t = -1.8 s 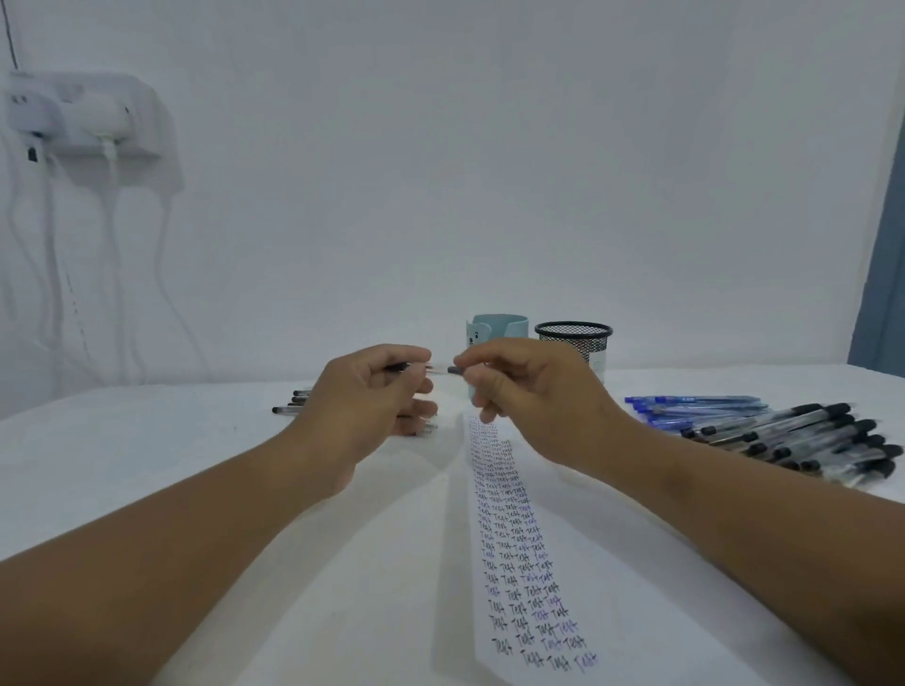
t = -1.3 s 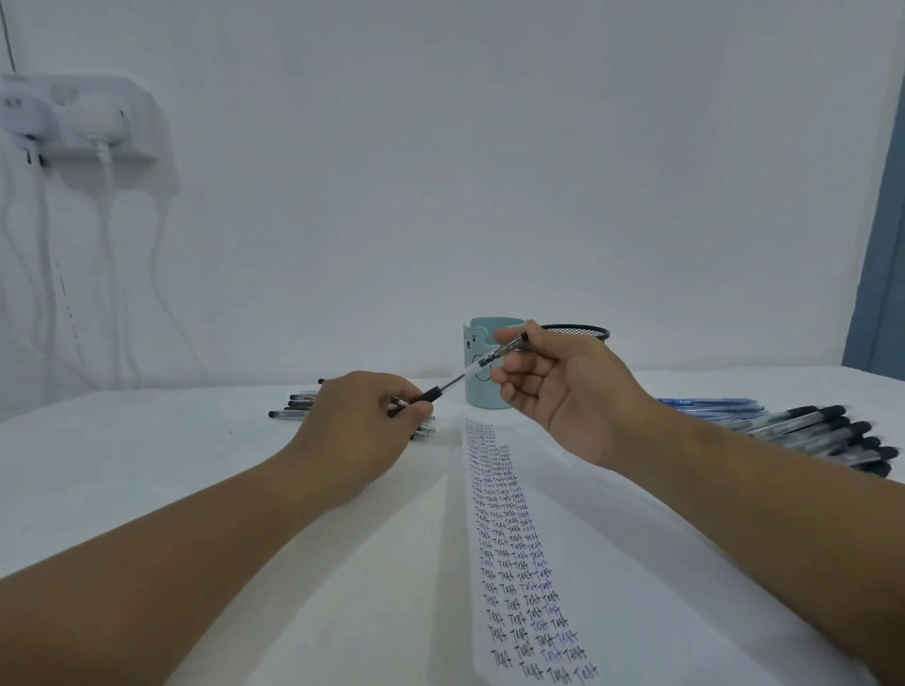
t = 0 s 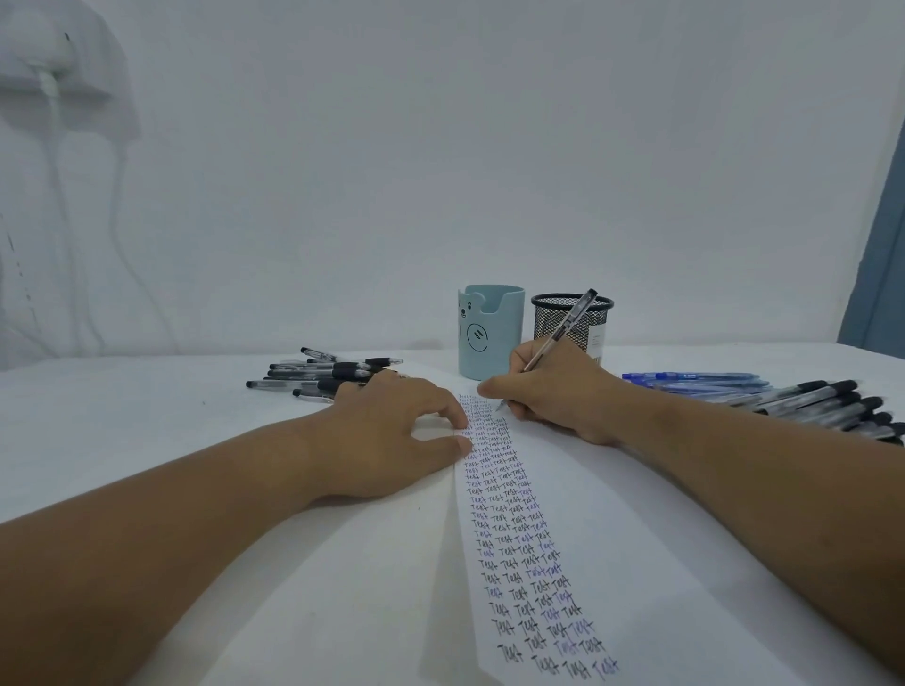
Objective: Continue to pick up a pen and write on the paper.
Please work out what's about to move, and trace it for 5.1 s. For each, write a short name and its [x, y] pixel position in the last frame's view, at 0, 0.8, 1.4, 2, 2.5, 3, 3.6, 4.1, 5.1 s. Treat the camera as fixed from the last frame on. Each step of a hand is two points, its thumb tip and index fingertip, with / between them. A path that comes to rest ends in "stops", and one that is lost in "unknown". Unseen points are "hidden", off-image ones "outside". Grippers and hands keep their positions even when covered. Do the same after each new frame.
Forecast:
clear pen with black grip: [547, 347] [543, 349] [543, 349] [543, 349] [558, 310] [522, 335] [528, 344] [520, 347] [715, 350]
left hand: [472, 430]/[469, 417] [475, 433]/[472, 422] [472, 434]/[471, 422] [470, 434]/[471, 423] [468, 437]/[468, 424] [471, 435]/[470, 422] [474, 436]/[473, 421] [473, 436]/[473, 422] [532, 453]/[515, 430]
right hand: [482, 387]/[519, 388] [495, 393]/[521, 392] [498, 394]/[523, 392] [502, 392]/[525, 391] [489, 330]/[530, 337] [508, 333]/[512, 355] [523, 351]/[504, 354] [533, 350]/[520, 376] [718, 356]/[702, 347]

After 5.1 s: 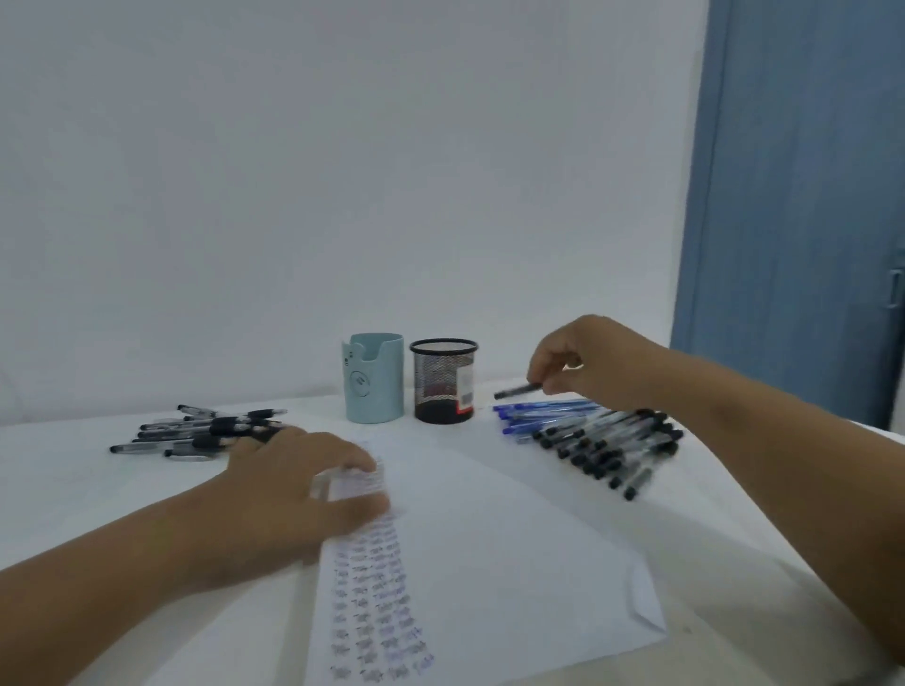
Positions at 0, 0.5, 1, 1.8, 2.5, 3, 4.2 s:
clear pen with black grip: hidden hidden hidden [206, 396] [346, 376] [358, 379] [410, 392]
left hand: [383, 487]/[380, 468] [379, 490]/[381, 469] [206, 445]/[237, 435] [208, 399]/[226, 393] [295, 414]/[298, 419] [320, 417]/[319, 414] [344, 477]/[346, 473]
right hand: [547, 389]/[532, 383] [617, 394]/[568, 401] [363, 433]/[350, 442] [354, 452]/[349, 459] [402, 334]/[361, 363] [354, 337]/[340, 385] [370, 425]/[393, 426]

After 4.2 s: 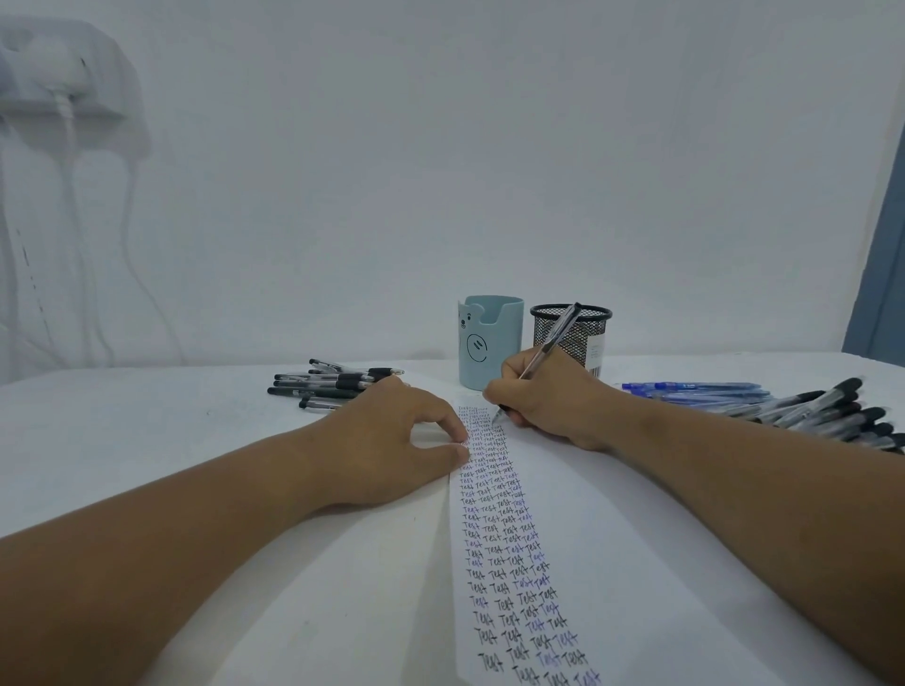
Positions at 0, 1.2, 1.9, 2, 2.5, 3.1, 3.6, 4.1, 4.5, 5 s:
clear pen with black grip: [539, 359] [538, 360] [546, 355] [570, 337] [511, 325] [495, 354] [739, 376] [838, 411] hidden hidden
left hand: [470, 445]/[470, 441] [470, 448]/[471, 442] [469, 445]/[473, 436] [467, 445]/[471, 436] [469, 448]/[472, 440] [510, 423]/[479, 433] [541, 475]/[494, 437] [522, 465]/[494, 439] [500, 434]/[487, 420] [354, 412]/[364, 404]
right hand: [491, 393]/[520, 395] [497, 391]/[521, 393] [494, 376]/[521, 390] [509, 325]/[530, 369] [506, 327]/[506, 349] [494, 355]/[481, 345] [751, 370]/[722, 372] [855, 418]/[802, 414] [704, 392]/[651, 394] [467, 425]/[482, 429]

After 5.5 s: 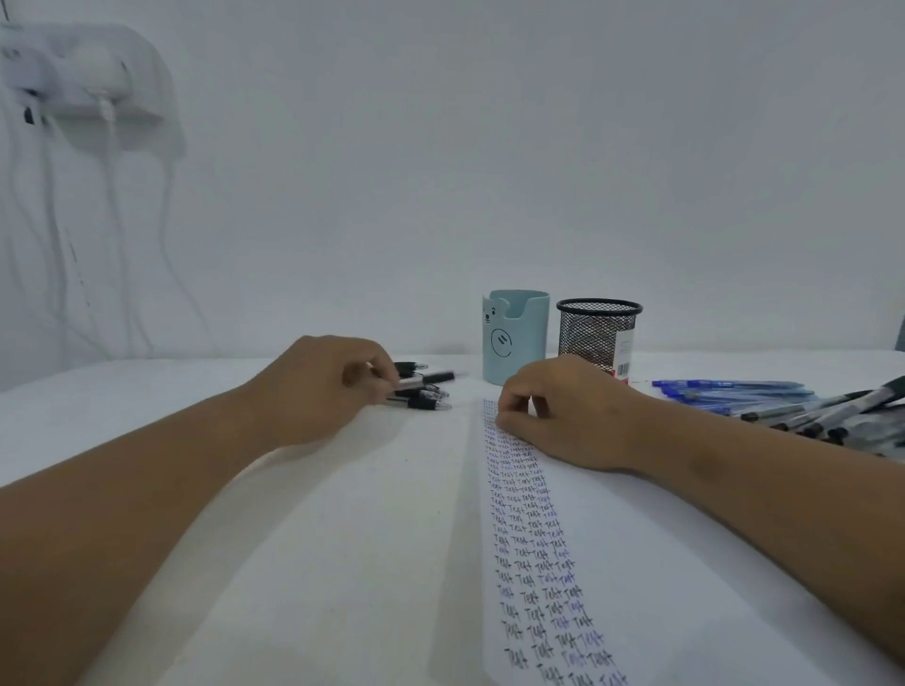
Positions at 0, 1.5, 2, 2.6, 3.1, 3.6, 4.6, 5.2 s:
clear pen with black grip: [400, 385] [417, 346] [560, 317] [561, 347] [558, 348] [562, 348] [558, 347] [592, 331]
left hand: [385, 381]/[395, 384] [351, 308]/[375, 315] [495, 420]/[499, 400] [489, 450]/[496, 436] stops
right hand: [497, 416]/[506, 426] [482, 361]/[485, 331] [535, 364]/[543, 372] [509, 387]/[537, 393] [513, 392]/[536, 398] [517, 388]/[539, 394] [519, 386]/[546, 389] [533, 330]/[544, 364]

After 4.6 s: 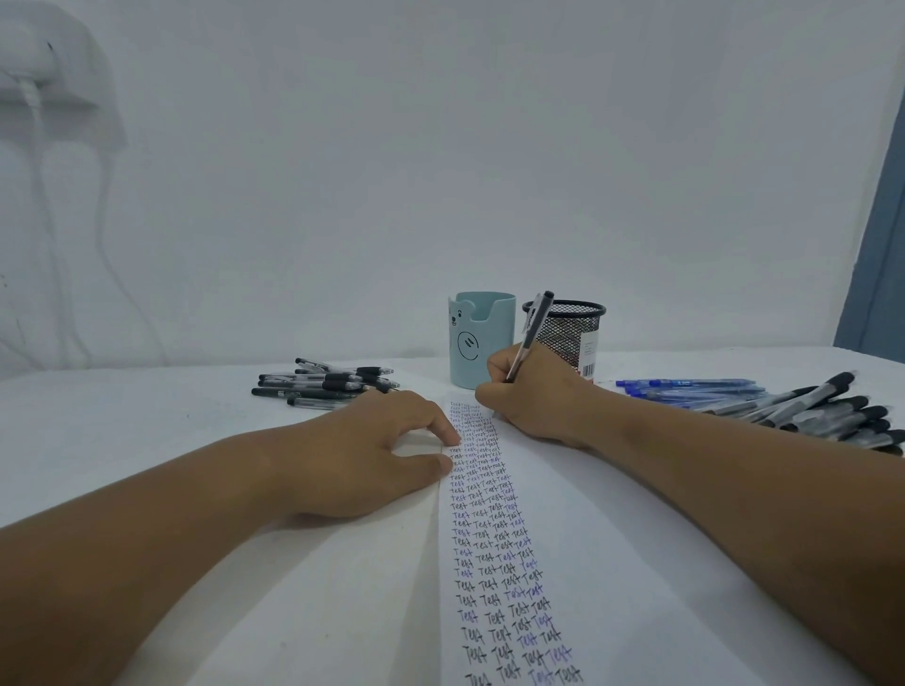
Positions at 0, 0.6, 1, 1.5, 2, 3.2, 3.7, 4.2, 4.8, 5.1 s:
clear pen with black grip: [525, 349] [558, 333] [520, 332] [519, 355] [820, 392] hidden hidden hidden hidden hidden
solid dark green pen: hidden hidden hidden hidden hidden hidden [320, 389] [341, 297] [539, 331] [533, 344]
left hand: [453, 457]/[463, 444] [452, 456]/[462, 441] [450, 458]/[462, 443] [486, 440]/[461, 450] [493, 472]/[485, 441] [324, 404]/[354, 383] [329, 397]/[347, 395] [295, 274]/[286, 272] [454, 438]/[453, 428] [451, 440]/[450, 437]
right hand: [487, 390]/[513, 392] [500, 333]/[511, 367] [516, 328]/[524, 352] [523, 347]/[508, 358] [879, 368]/[785, 383] [490, 391]/[468, 403] [477, 412]/[458, 421] [475, 390]/[463, 393] [497, 354]/[518, 346] [475, 381]/[499, 385]

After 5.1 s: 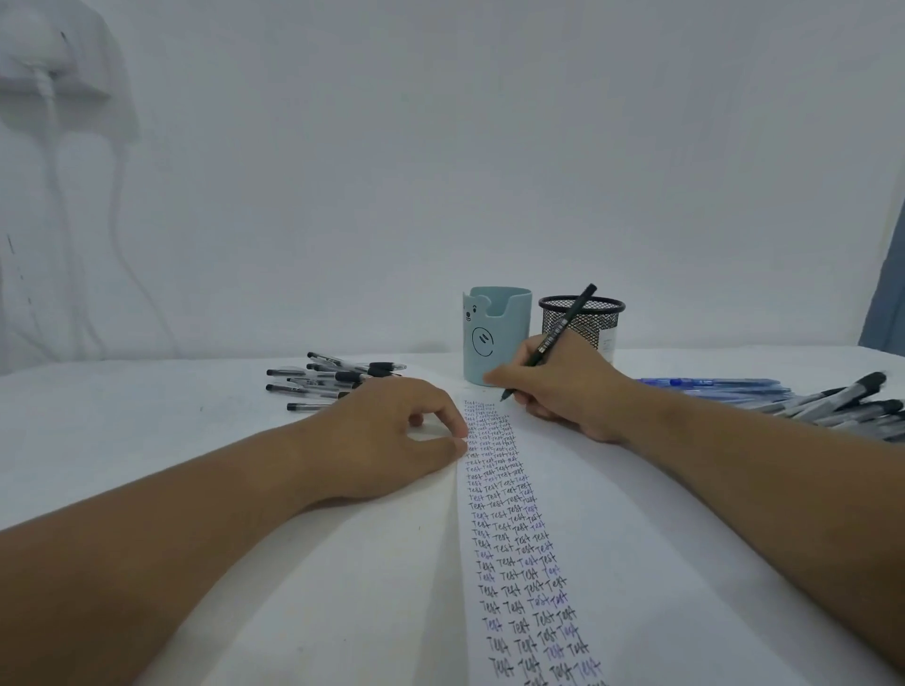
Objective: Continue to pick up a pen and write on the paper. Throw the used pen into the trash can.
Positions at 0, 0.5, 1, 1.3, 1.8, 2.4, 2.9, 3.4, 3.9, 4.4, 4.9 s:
solid dark green pen: [550, 341] [540, 349] [556, 339] [545, 314] [511, 288] hidden hidden outside outside hidden hidden
left hand: [466, 439]/[465, 436] [468, 441]/[468, 437] [467, 440]/[469, 435] [465, 436]/[467, 433] [454, 288]/[455, 284] unknown
right hand: [490, 378]/[515, 382] [494, 388]/[515, 393] [496, 356]/[521, 377] [512, 317]/[535, 345] [576, 295]/[568, 280] unknown

